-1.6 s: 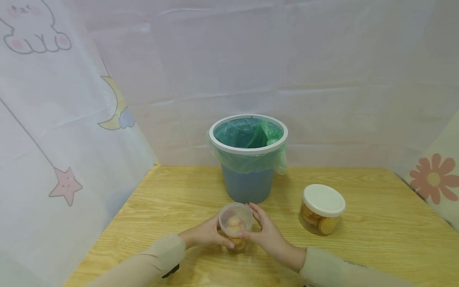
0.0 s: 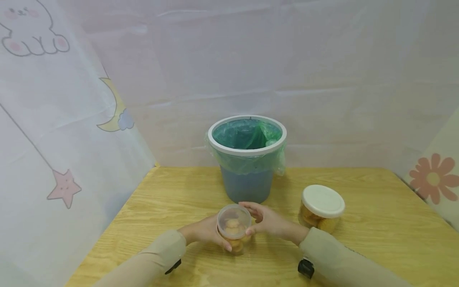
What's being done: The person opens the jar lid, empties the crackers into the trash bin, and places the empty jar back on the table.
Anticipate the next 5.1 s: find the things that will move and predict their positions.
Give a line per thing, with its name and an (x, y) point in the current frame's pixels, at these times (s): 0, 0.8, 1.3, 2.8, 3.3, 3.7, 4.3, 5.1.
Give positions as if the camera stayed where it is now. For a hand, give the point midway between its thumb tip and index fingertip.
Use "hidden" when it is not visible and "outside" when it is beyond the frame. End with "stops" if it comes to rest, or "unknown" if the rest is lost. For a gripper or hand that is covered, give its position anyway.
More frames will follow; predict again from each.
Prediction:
right hand: (246, 217) (252, 217) (249, 221) (246, 218) (249, 217) (257, 216) (252, 224) (247, 221)

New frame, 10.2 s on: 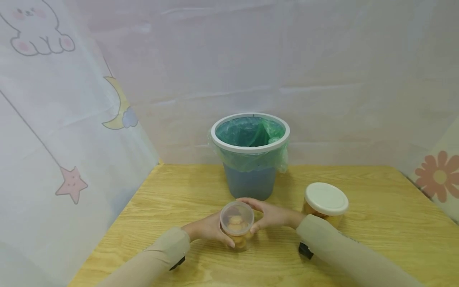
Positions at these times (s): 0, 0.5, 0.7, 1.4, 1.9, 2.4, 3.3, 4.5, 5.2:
right hand: (247, 214) (257, 216) (259, 216) (256, 220) (253, 221) (249, 222) (246, 219) (246, 217) (245, 215)

